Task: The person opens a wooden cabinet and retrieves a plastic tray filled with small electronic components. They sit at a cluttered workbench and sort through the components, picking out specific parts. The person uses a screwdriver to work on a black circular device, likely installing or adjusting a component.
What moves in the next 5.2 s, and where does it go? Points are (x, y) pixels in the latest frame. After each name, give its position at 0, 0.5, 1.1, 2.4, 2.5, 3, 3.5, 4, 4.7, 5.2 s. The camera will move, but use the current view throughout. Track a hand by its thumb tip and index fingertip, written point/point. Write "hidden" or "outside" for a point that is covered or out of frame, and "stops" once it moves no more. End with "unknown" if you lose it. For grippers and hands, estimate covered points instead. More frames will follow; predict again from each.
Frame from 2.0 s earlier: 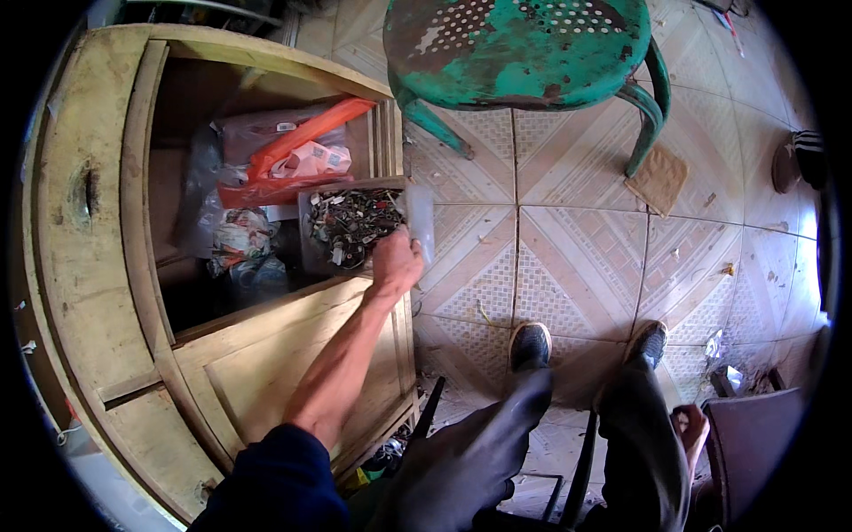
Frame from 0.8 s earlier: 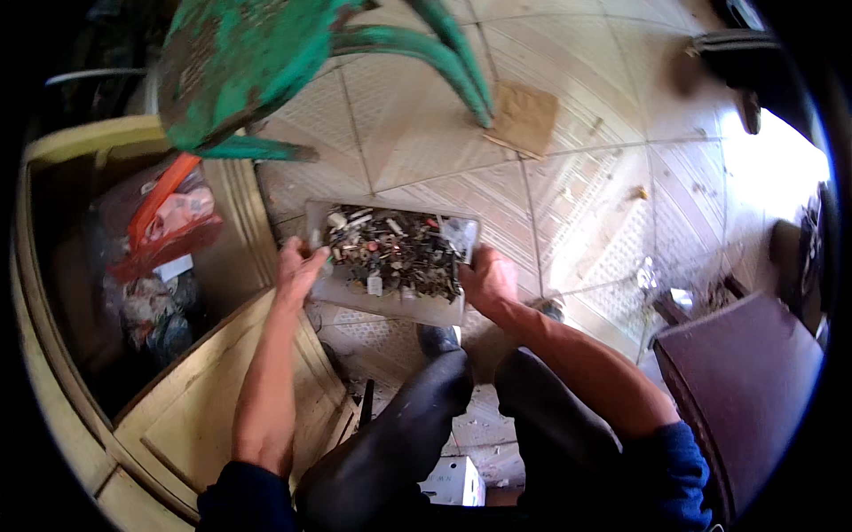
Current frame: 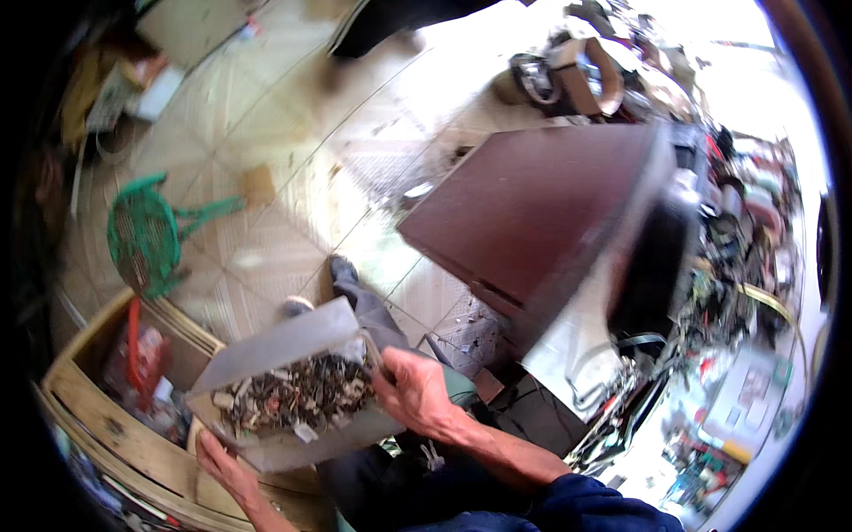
translucent plastic tray of small components: (293, 392) (457, 498) (566, 475) (593, 437) (600, 428) (609, 418) (588, 409) (593, 411) (590, 409) (588, 406)
left hand: (199, 434)/(210, 428) (306, 514)/(290, 530) (583, 459)/(567, 466) (614, 414)/(605, 419) (617, 408)/(607, 413) (617, 411)/(607, 412) (613, 432)/(627, 421) (593, 423)/(603, 410) (584, 441)/(596, 432) (586, 449)/(600, 437)
right hand: (377, 374)/(391, 373) (526, 476)/(524, 476) (560, 486)/(558, 492) (581, 453)/(578, 459) (591, 441)/(587, 448) (607, 437)/(598, 435) (579, 452)/(574, 445) stops

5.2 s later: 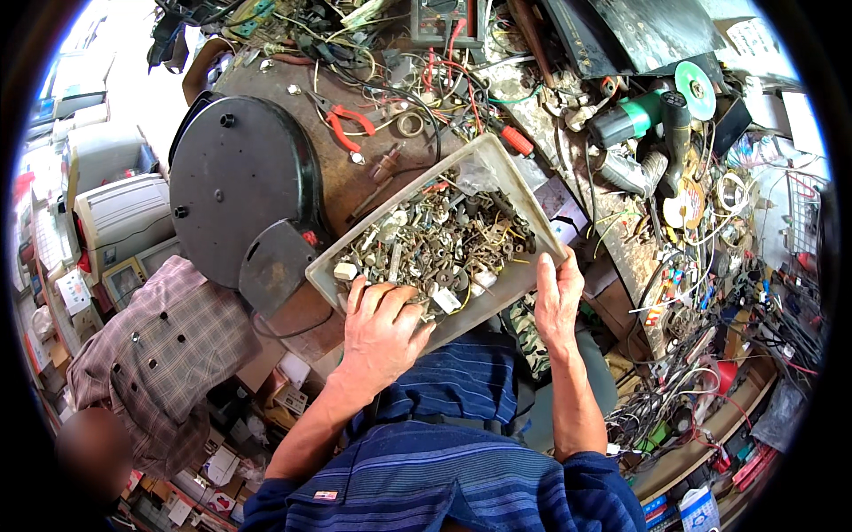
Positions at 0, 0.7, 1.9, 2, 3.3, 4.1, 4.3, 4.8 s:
tangled clump of metal components: hidden (434, 249) hidden hidden (419, 252) stops
left hand: (428, 329)/(420, 309) (418, 319)/(414, 305) (492, 265)/(474, 221) (494, 264)/(476, 219) (407, 276)/(411, 228) (412, 273)/(412, 233) stops
right hand: (543, 257)/(543, 238) (542, 256)/(543, 239) (535, 254)/(538, 237) (535, 254)/(538, 237) (529, 250)/(535, 230) (430, 265)/(443, 262) (433, 259)/(444, 257) (477, 246)/(466, 236)

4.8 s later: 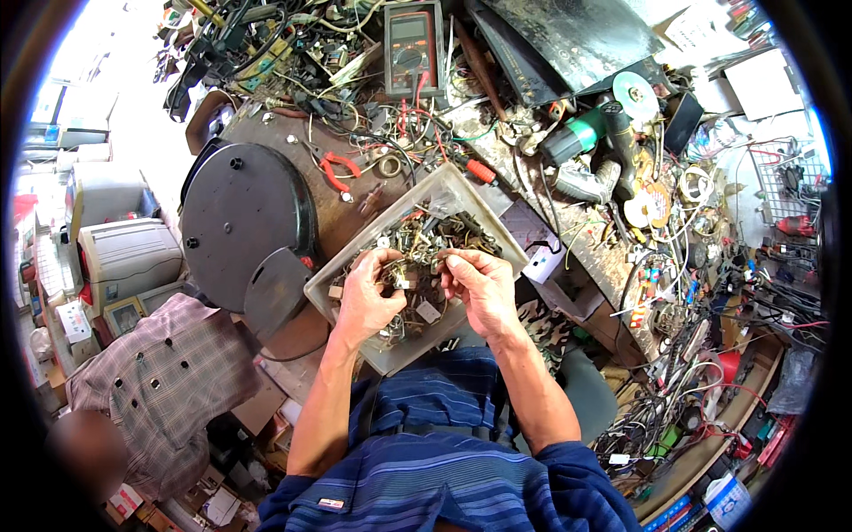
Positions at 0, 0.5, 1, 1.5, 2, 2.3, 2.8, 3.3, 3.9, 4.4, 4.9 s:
thin metal component with wire leads: (441, 261) (440, 260) (427, 269) (419, 275) (418, 288) (361, 328) (284, 315) (295, 305) (296, 304) (291, 308) (289, 309)
tangled clump of metal components: (399, 270) (401, 269) (408, 251) (408, 251) hidden hidden hidden hidden hidden hidden hidden
left hand: (401, 288)/(399, 255) (399, 288)/(400, 255) (404, 284)/(403, 252) (411, 282)/(409, 272) (411, 305)/(405, 291) (364, 339)/(344, 331) (304, 316)/(295, 308) (305, 308)/(297, 300) stops
right hand: (450, 259)/(441, 253) (446, 264)/(443, 252) (434, 276)/(431, 266) (424, 289)/(419, 276) (419, 296)/(416, 292) (370, 332)/(371, 328) (282, 309)/(286, 306) (289, 301)/(293, 295) (288, 300)/(292, 294) (287, 303)/(282, 302) (288, 303)/(280, 306)

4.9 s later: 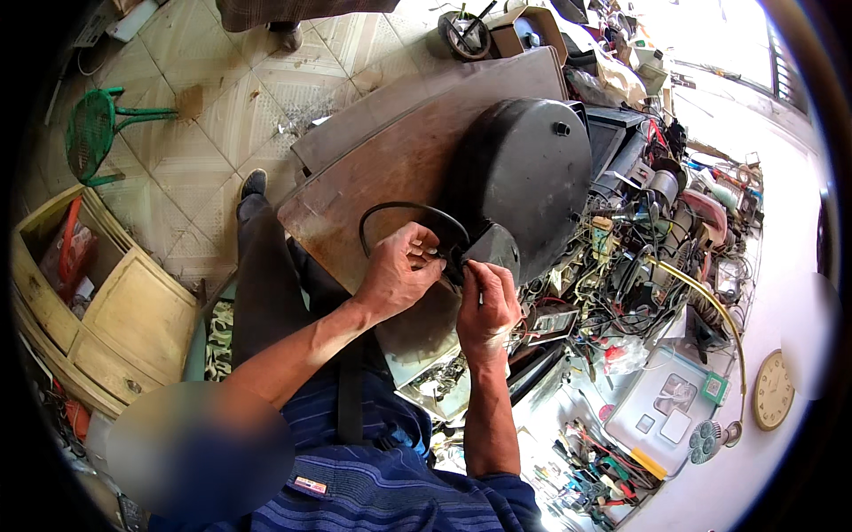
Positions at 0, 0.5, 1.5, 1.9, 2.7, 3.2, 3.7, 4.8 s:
thin metal component with wire leads: (458, 262) (492, 289) (423, 394) (435, 394) stops
left hand: (442, 261)/(434, 243) (417, 253)/(413, 238) (444, 372)/(462, 373) (422, 360)/(438, 355) (405, 377)/(422, 368) (446, 360)/(464, 354) (423, 363)/(442, 350) (408, 372)/(438, 357)
right hand: (470, 270)/(472, 262) (494, 299)/(502, 293) (416, 400)/(422, 402) (425, 398)/(434, 403) stops

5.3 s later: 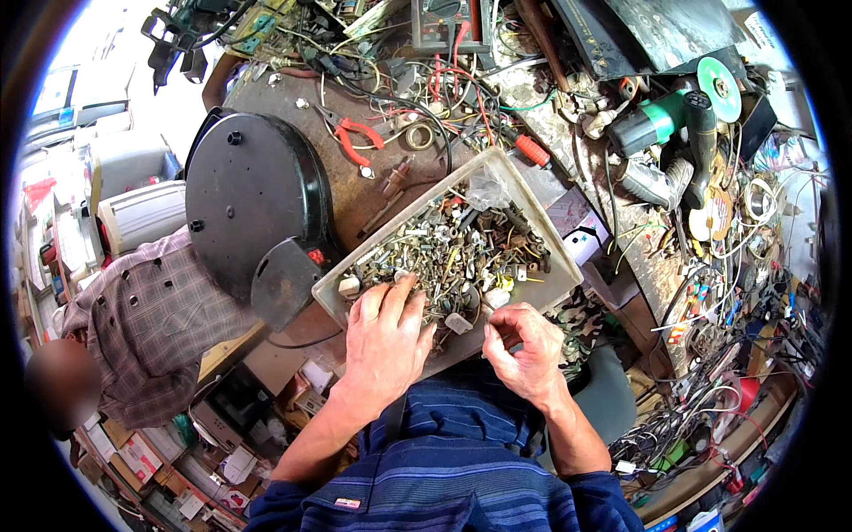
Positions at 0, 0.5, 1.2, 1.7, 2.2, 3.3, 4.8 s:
thin metal component with wire leads: (486, 314) (486, 313) (485, 314) (485, 316) (483, 313) (486, 342) (494, 313)
left hand: (428, 331)/(421, 291) (439, 341)/(437, 301) (437, 343)/(435, 307) (412, 284)/(422, 243) (465, 285)/(460, 247) (417, 343)/(422, 317) (495, 218)/(482, 182)
right hand: (486, 326)/(493, 321) (486, 326)/(494, 320) (487, 328)/(494, 321) (485, 328)/(491, 320) (481, 328)/(488, 320) (489, 351)/(497, 343) (494, 337)/(502, 329)

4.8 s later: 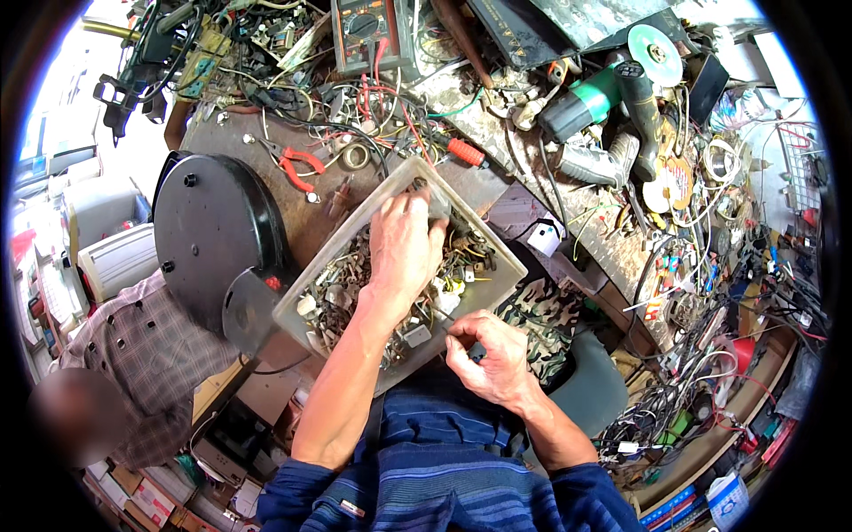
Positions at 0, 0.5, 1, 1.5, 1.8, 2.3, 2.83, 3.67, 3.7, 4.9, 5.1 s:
small clear plastic bag: (434, 202) (390, 296) (384, 313) (385, 305) (399, 308) (401, 334) (401, 334) (524, 274) (544, 263) (519, 202) (516, 202)
left hand: (436, 225)/(419, 193) (379, 306)/(383, 294) (369, 331)/(369, 330) (366, 329)/(371, 322) (391, 340)/(390, 326) (426, 285)/(410, 237) (398, 303)/(399, 264) (399, 304)/(398, 275) (400, 307)/(397, 279) (410, 305)/(408, 273) (402, 318)/(400, 290)
right hand: (449, 341)/(454, 332) (450, 335)/(455, 327) (450, 333)/(457, 327) (451, 332)/(458, 325) (452, 332)/(459, 326) (454, 331)/(459, 326) (448, 346)/(450, 339) (561, 281)/(561, 278) (576, 273)/(576, 270) (527, 234)/(542, 216) (527, 233)/(540, 216)

